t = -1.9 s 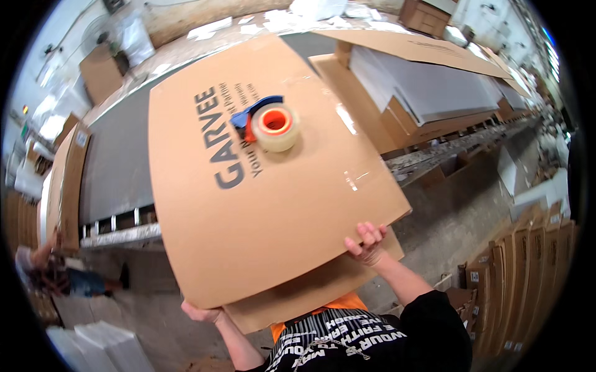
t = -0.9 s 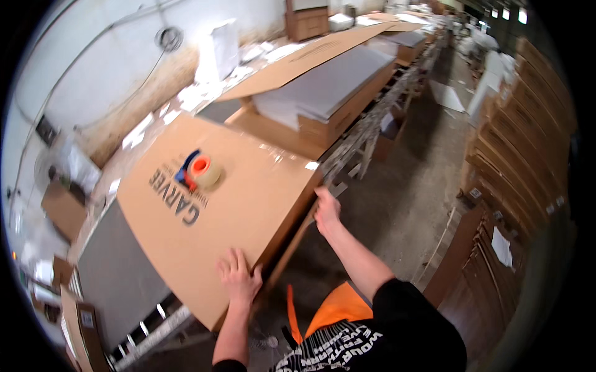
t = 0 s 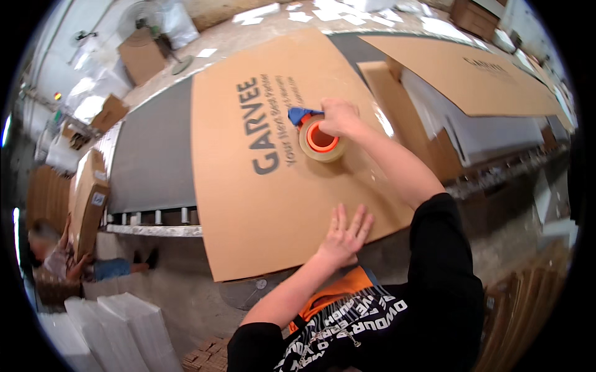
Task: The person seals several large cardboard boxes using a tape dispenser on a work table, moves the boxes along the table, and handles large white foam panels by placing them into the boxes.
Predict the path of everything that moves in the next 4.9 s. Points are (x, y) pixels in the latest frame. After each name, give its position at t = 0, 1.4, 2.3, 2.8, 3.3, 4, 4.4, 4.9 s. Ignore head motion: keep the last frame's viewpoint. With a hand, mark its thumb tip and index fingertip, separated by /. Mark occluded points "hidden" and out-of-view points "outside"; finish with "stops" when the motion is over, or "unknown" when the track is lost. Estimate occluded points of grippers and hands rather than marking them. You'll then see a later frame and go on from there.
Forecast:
large GARVEE cardboard box: (284, 149) (275, 166) (224, 182) (241, 178) (243, 173) (273, 151) (281, 149) (254, 164)
blue and orange tape dispenser: (318, 134) (368, 288) (251, 293) (260, 246) (307, 268) (412, 211) (307, 266) (264, 263)
left hand: (350, 247)/(372, 213) (339, 250)/(352, 217) (232, 268)/(219, 237) (221, 263)/(211, 236) (215, 259)/(205, 232) (293, 207)/(294, 176) (362, 261)/(380, 252) (311, 233)/(312, 228)
right hand: (331, 121)/(325, 111) (374, 289)/(377, 280) (237, 285)/(245, 276) (254, 234)/(261, 223) (283, 271)/(286, 261) (425, 209)/(413, 200) (321, 271)/(329, 248) (268, 273)/(287, 253)

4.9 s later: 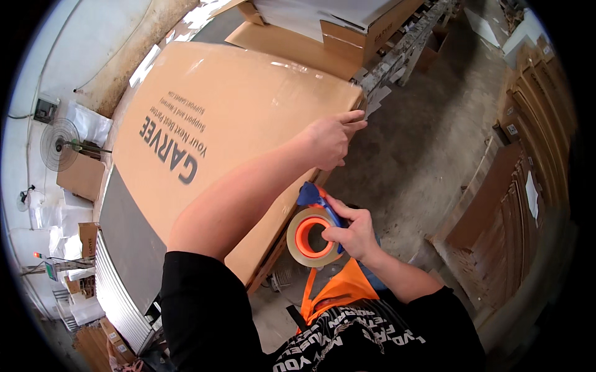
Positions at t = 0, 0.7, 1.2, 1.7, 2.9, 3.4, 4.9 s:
large GARVEE cardboard box: (228, 139) (213, 187) (215, 188) (207, 185) (215, 170) (220, 158) (204, 156)
blue and orange tape dispenser: (314, 229) (218, 286) (259, 296) (235, 319) (380, 256) (378, 154) (336, 234)
left hand: (334, 161)/(330, 157) (237, 285)/(253, 273) (240, 297)/(244, 265) (229, 287)/(233, 270) (294, 216)/(309, 189) (345, 158)/(317, 107) (329, 162)/(320, 156)
right hand: (326, 231)/(327, 198) (214, 283)/(220, 268) (266, 296)/(269, 274) (235, 313)/(232, 297) (383, 263)/(384, 244) (386, 152)/(363, 136) (349, 246)/(321, 236)

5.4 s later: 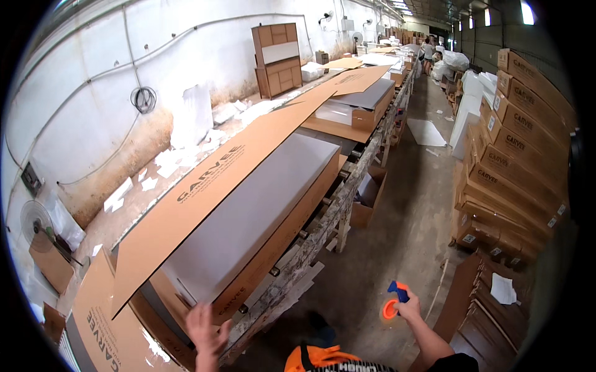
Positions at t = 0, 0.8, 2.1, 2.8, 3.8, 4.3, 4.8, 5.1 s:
large GARVEE cardboard box: (237, 200) (264, 143) (251, 130) (223, 172) (225, 182) (264, 156) (285, 127) (297, 121)
blue and orange tape dispenser: (393, 302) (350, 142) (338, 129) stops
left hand: (228, 323)/(208, 306) (246, 199)/(227, 196) (186, 90)/(159, 77) (257, 256)/(226, 246) (235, 276)/(209, 271) (281, 173)/(243, 130) (309, 195)/(293, 169) (313, 194)/(298, 170)
right hand: (393, 306)/(404, 289) (352, 141)/(353, 137) (293, 154)/(294, 142) (323, 196)/(300, 183) (298, 221)/(279, 211) (329, 176)/(317, 169) (332, 155)/(330, 151) (333, 134)/(329, 134)

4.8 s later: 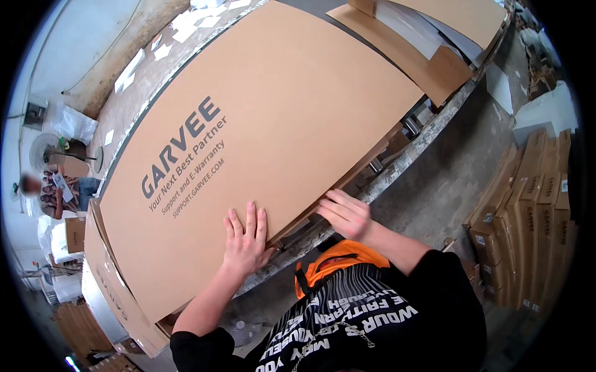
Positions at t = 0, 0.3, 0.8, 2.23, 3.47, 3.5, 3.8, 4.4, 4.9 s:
large GARVEE cardboard box: (247, 163) (256, 149) (271, 131) (207, 175) (204, 198) (203, 200) (202, 202) (194, 211) (173, 234)
blue and orange tape dispenser: (375, 132) (375, 132) (375, 132) (288, 233) (242, 321) (222, 323) (173, 292) (223, 315) (132, 330)
left hand: (271, 250)/(260, 211) (277, 246)/(268, 208) (347, 176)/(343, 129) (284, 262)/(271, 228) (197, 303)/(185, 286) (196, 303)/(184, 288) (189, 305)/(178, 293) (185, 319)/(172, 306) (157, 329)/(145, 322)
right hand: (324, 214)/(323, 208) (355, 156)/(351, 144) (387, 132)/(379, 126) (294, 237)/(297, 215) (244, 324)/(237, 309) (224, 326)/(213, 311) (166, 292)/(170, 282) (225, 324)/(226, 316) (131, 333)/(130, 325)

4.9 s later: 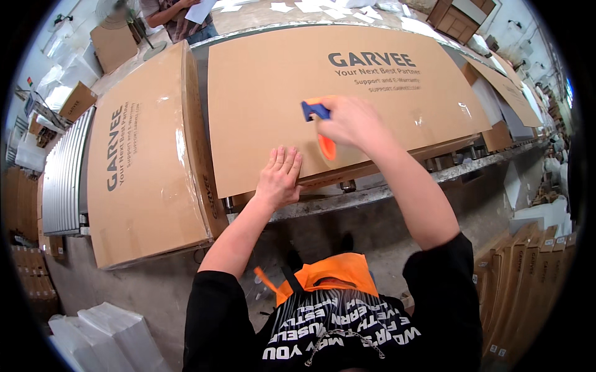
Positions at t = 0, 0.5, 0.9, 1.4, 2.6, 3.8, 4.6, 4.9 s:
large GARVEE cardboard box: (349, 102) (343, 105) (358, 103) (358, 103) (376, 104) (345, 105) (356, 93) (350, 92)
blue and orange tape dispenser: (323, 128) (331, 206) (381, 213) (409, 203) (418, 143) (468, 151) (438, 105) (427, 59)
left hand: (298, 188)/(298, 155) (291, 188)/(288, 160) (339, 181)/(342, 178) (402, 192)/(411, 191) (342, 145)/(334, 132) (330, 159)/(307, 145) (273, 186)/(269, 182) (378, 199)/(362, 202)
right hand: (325, 130)/(327, 116) (304, 218)/(309, 210) (406, 225)/(402, 207) (442, 204)/(443, 199) (439, 154)/(431, 148) (476, 152)/(476, 132) (451, 100)/(454, 95) (441, 55)/(438, 50)

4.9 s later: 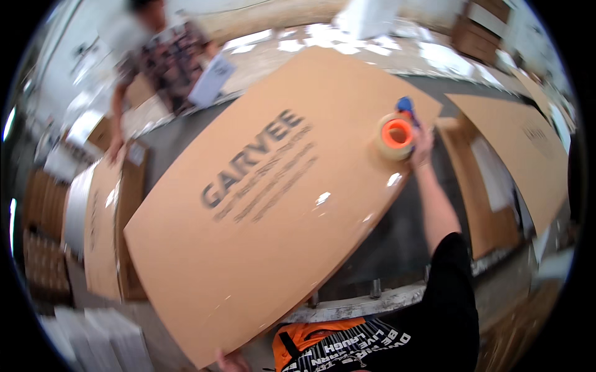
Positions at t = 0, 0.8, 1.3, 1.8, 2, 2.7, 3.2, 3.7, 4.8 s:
large GARVEE cardboard box: (279, 191) (253, 234) (249, 228) (289, 275) (284, 270) (265, 247) (263, 246) (273, 240) (259, 249)
blue and orange tape dispenser: (397, 132) (288, 215) (288, 215) (288, 215) (288, 215) (288, 215) (288, 215) (339, 259) (310, 363)
left hand: (224, 348)/(225, 339) (142, 208)/(139, 204) (132, 227)/(133, 229) (186, 344)/(181, 343) (191, 360)/(180, 353) outside/(248, 360) outside/(339, 368) outside/(330, 361) outside/(307, 366)
right hand: (414, 128)/(413, 116) (257, 318)/(283, 309) (239, 354)/(263, 344) outside outside/(348, 371) (373, 361)/(363, 354) (353, 364)/(385, 353) (336, 307)/(343, 283) outside/(306, 370)

